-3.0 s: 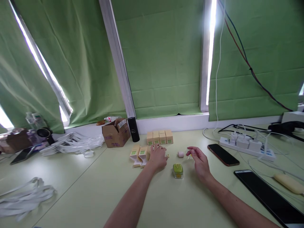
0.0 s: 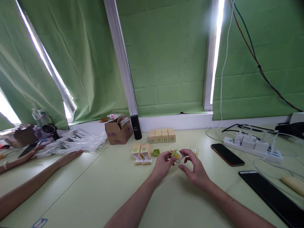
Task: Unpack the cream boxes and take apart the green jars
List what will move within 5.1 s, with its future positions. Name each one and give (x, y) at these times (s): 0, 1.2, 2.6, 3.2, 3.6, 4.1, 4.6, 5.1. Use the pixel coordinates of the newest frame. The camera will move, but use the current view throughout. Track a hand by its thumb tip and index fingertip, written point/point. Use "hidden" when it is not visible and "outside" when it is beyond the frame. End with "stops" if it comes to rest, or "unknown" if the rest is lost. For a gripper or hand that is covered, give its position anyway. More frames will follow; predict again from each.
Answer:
green jar lid: (176, 155) (175, 156) (177, 159) (164, 150) stops
clear square jar body: (179, 157) (179, 156) (180, 159) (180, 155) (184, 152) (205, 143) (201, 150) (199, 150)
left hand: (178, 157)/(178, 154) (179, 160)/(174, 151) (171, 158)/(174, 159) (161, 147)/(159, 150) stops
right hand: (180, 164)/(180, 153) (180, 161)/(180, 152) (178, 165)/(176, 155) (182, 159)/(181, 151) (190, 150)/(186, 152) (205, 145)/(205, 139) (204, 152)/(200, 145) (197, 152)/(198, 144)

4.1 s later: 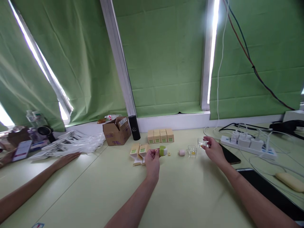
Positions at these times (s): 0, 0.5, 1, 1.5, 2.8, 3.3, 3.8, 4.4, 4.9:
green jar lid: (162, 151) (162, 151) (162, 151) (162, 151) (164, 153) (171, 153) (172, 156) stops
clear square jar body: (202, 142) (198, 149) (197, 149) hidden (196, 148) stops
white inner jar cup: (165, 151) (166, 152) (166, 152) (166, 152) (168, 153) (175, 153) (174, 154) (173, 157) (173, 157)
left hand: (159, 147)/(158, 152) (159, 148)/(158, 152) (159, 148)/(158, 152) (159, 148)/(158, 151) (163, 149)/(162, 154) (168, 152)/(166, 150) (173, 156)/(171, 151) (171, 158)/(172, 151) (171, 159)/(172, 151)
right hand: (202, 145)/(203, 138) (202, 151)/(198, 145) (195, 152)/(196, 144) (195, 154)/(191, 146) (172, 157)/(171, 145) (171, 157)/(173, 149) (172, 158)/(173, 151) (176, 160)/(170, 153) (175, 159)/(170, 153)

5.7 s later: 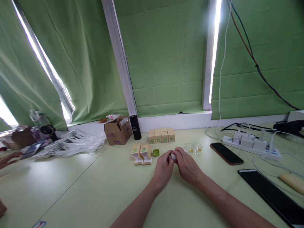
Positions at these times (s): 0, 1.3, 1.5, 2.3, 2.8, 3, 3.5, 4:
green jar lid: hidden (168, 151) (165, 150) (164, 149) stops
white inner jar cup: (173, 156) (185, 146) (184, 146) (177, 145) (174, 151) stops
left hand: (171, 158)/(177, 155) (168, 152)/(167, 146) (165, 150)/(163, 145) (163, 150)/(161, 145) stops
right hand: (180, 160)/(171, 154) (188, 144)/(183, 145) (187, 144)/(184, 145) (180, 149)/(175, 143) (180, 152)/(174, 145) (186, 152)/(181, 148) (185, 154)/(182, 150) (185, 150)/(181, 148)

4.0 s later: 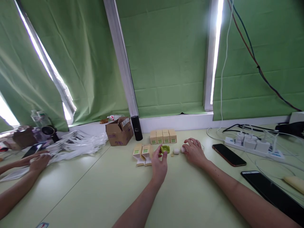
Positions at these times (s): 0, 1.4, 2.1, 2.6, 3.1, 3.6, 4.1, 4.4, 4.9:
green jar lid: (165, 149) (165, 149) (165, 149) (166, 149) (176, 153) (177, 155) (179, 155) stops
left hand: (165, 150)/(163, 145) (165, 150)/(162, 145) (166, 150)/(163, 145) (167, 151)/(164, 145) (176, 159)/(172, 150) (176, 156)/(178, 159) (173, 155)/(172, 151) (174, 158)/(176, 153) (174, 157)/(176, 157)
right hand: (187, 151)/(183, 149) (180, 152)/(178, 149) (179, 152)/(178, 150) (181, 151)/(178, 146) (178, 160)/(179, 150) (178, 160)/(179, 151) (180, 160)/(181, 152) (180, 160)/(180, 151) (180, 161)/(178, 152)

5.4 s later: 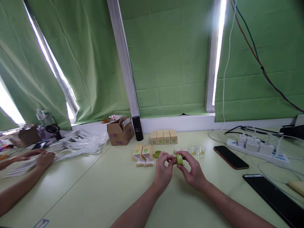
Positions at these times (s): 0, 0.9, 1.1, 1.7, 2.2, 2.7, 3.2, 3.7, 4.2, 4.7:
green jar lid: (179, 159) (178, 155) (177, 156) (178, 159) (178, 159) (178, 158) (177, 157) (171, 152) (164, 148) (159, 148)
small yellow jar insert: hidden hidden hidden hidden hidden hidden hidden (181, 153) (182, 152) (172, 155)
left hand: (174, 159)/(176, 160) (174, 160)/(173, 150) (175, 160)/(175, 150) (177, 163)/(179, 154) (176, 163)/(180, 154) (175, 162)/(178, 153) (174, 161)/(177, 152) (168, 157)/(169, 148) (163, 148)/(162, 150) (157, 147)/(158, 152)
right hand: (179, 164)/(177, 154) (179, 159)/(178, 148) (180, 159)/(178, 151) (183, 158)/(177, 157) (183, 157)/(179, 159) (183, 157)/(180, 160) (183, 158)/(180, 162) (184, 158)/(181, 159) (183, 149)/(183, 151) (174, 149)/(172, 152)

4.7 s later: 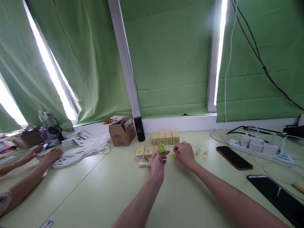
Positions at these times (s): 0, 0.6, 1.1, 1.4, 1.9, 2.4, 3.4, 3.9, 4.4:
left hand: (160, 148)/(161, 153) (160, 148)/(161, 152) (160, 148)/(161, 152) (161, 148)/(161, 152) (166, 147)/(165, 149) (166, 153)/(169, 156) (159, 158)/(162, 149) (166, 157)/(167, 147) (165, 155)/(167, 147)
right hand: (176, 150)/(175, 152) (176, 155)/(175, 156) (177, 153)/(175, 154) (180, 156)/(178, 158) (184, 168)/(181, 172) stops

